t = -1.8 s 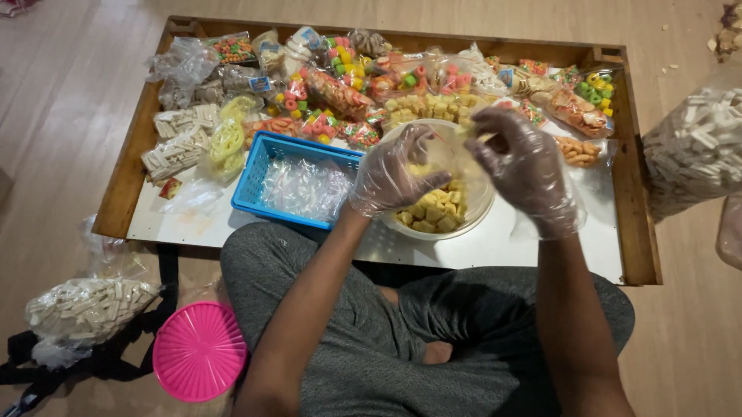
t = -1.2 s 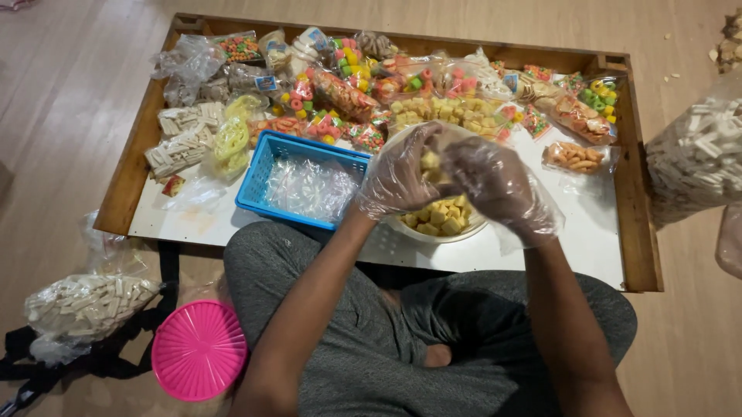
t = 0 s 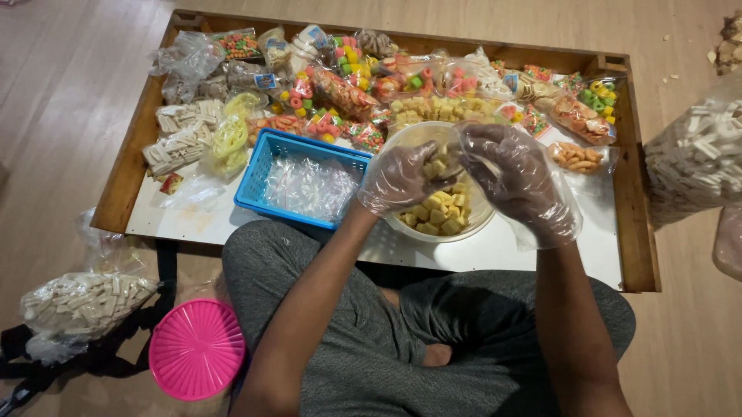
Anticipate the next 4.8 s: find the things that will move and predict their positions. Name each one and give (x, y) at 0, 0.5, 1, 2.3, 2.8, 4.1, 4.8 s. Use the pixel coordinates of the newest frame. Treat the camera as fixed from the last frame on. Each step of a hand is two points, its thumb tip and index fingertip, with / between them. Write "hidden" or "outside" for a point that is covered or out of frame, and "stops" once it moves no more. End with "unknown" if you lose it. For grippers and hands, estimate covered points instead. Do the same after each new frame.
small clear zip bag of yellow snack cubes: (442, 162) (443, 164) (441, 161) (448, 155) (445, 157) (428, 169) (440, 159)
left hand: (454, 181)/(436, 155) (460, 185)/(436, 166) (445, 178)/(426, 166) (456, 178)/(448, 124) (465, 170)/(435, 111) (462, 184)/(458, 144) (468, 187)/(452, 133)
right hand: (462, 155)/(464, 147) (464, 154)/(466, 153) (462, 163)/(459, 154) (476, 151)/(476, 146) (468, 153)/(468, 149) (441, 175)/(440, 167) (466, 155)/(463, 150)

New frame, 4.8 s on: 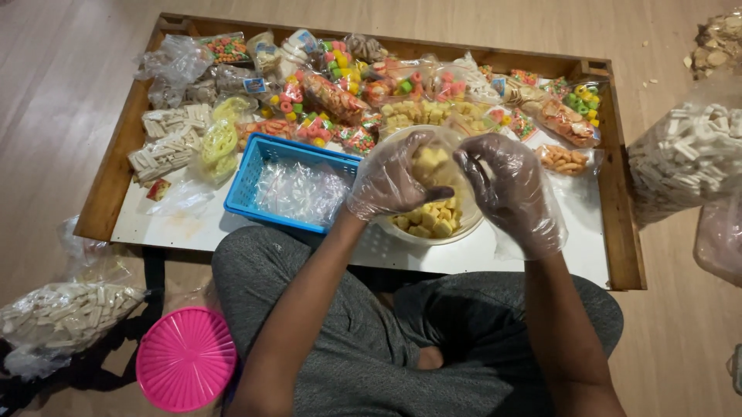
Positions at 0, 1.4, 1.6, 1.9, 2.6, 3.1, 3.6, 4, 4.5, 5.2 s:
small clear zip bag of yellow snack cubes: (432, 162) (420, 147) (424, 152) (425, 154) (425, 152) (435, 160) (425, 170) stops
left hand: (460, 190)/(443, 137) (432, 157)/(420, 133) (439, 160)/(430, 132) (446, 160)/(421, 121) (443, 163)/(431, 124) (447, 177)/(440, 142) (444, 185)/(438, 147) (442, 188)/(432, 138) (457, 195)/(432, 133) (426, 151)/(411, 131)
right hand: (458, 159)/(455, 153) (463, 146)/(459, 142) (432, 200)/(441, 196) (425, 213)/(425, 212) (456, 160)/(458, 143) (447, 155)/(450, 156) (431, 183)/(433, 169) (441, 162)/(440, 159) (441, 155)/(436, 162) (438, 168)/(438, 163)

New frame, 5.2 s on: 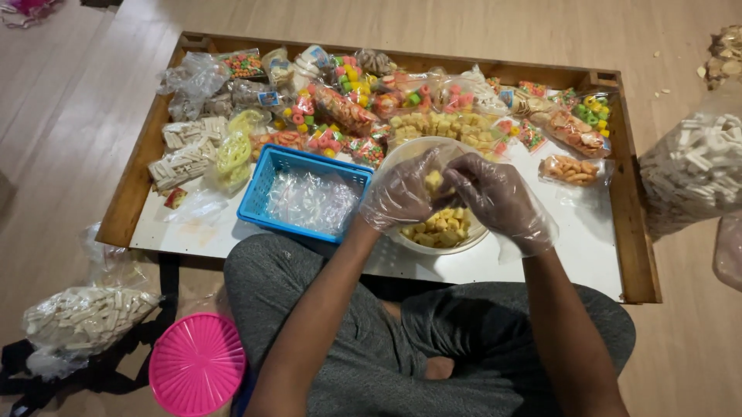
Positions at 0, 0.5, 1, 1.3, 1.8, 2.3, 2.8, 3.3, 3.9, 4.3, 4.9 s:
small clear zip bag of yellow snack cubes: (435, 177) (433, 173) (427, 159) (435, 163) (435, 163) (433, 174) (438, 172) stops
left hand: (432, 161)/(417, 142) (444, 189)/(442, 151) (440, 168)/(430, 134) (452, 181)/(438, 137) (453, 178)/(436, 140) (445, 176)/(441, 146) (444, 192)/(449, 152) (442, 181)/(445, 149) (448, 185)/(445, 144) (462, 199)/(444, 146) (446, 193)/(437, 152)
right hand: (444, 178)/(444, 174) (450, 174)/(450, 166) (454, 202)/(464, 206) (451, 223)/(448, 215) (476, 165)/(473, 151) (453, 183)/(446, 172) (457, 181)/(459, 171) (456, 194)/(460, 177) (452, 181)/(455, 168) (455, 178)/(463, 176) (476, 167)/(466, 167)

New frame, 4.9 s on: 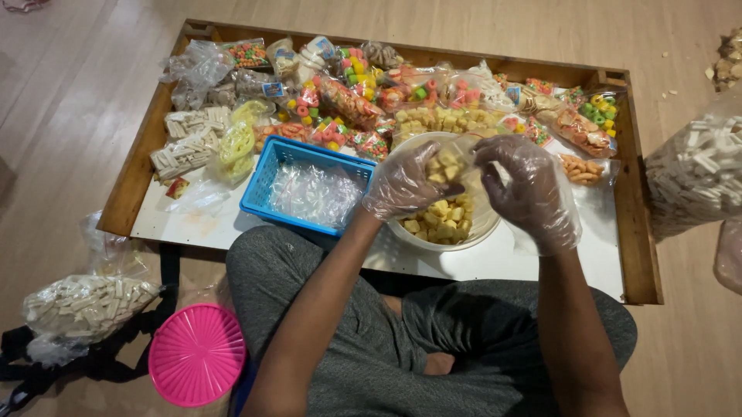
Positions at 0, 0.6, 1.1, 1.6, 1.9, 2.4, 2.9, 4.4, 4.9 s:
left hand: (451, 189)/(443, 147) (455, 198)/(453, 156) (452, 194)/(458, 155) (457, 188)/(452, 155) (460, 178)/(457, 136) (458, 171)/(446, 121) (461, 174)/(443, 134) (459, 174)/(440, 141) (452, 176)/(443, 133)
right hand: (484, 163)/(474, 163) (471, 177)/(475, 175) (465, 175)/(470, 165) (468, 175)/(466, 170) (471, 167)/(464, 155) (504, 139)/(504, 125) (434, 202)/(434, 204) (427, 166)/(432, 193) (466, 171)/(457, 166)

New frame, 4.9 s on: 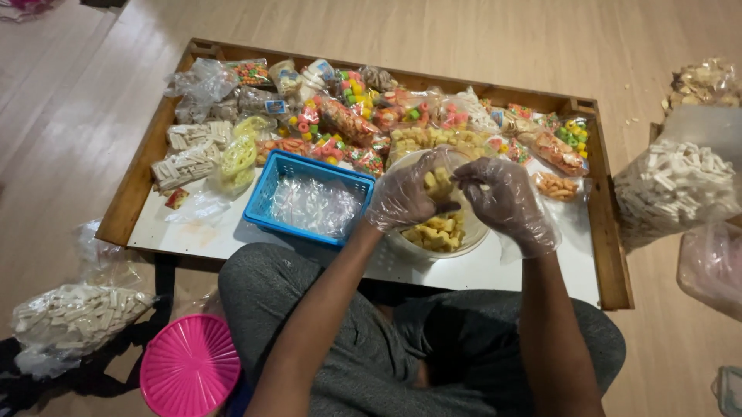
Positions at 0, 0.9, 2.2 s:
right hand: (462, 185)/(454, 180) (448, 190)/(446, 185) (477, 165)/(469, 166)

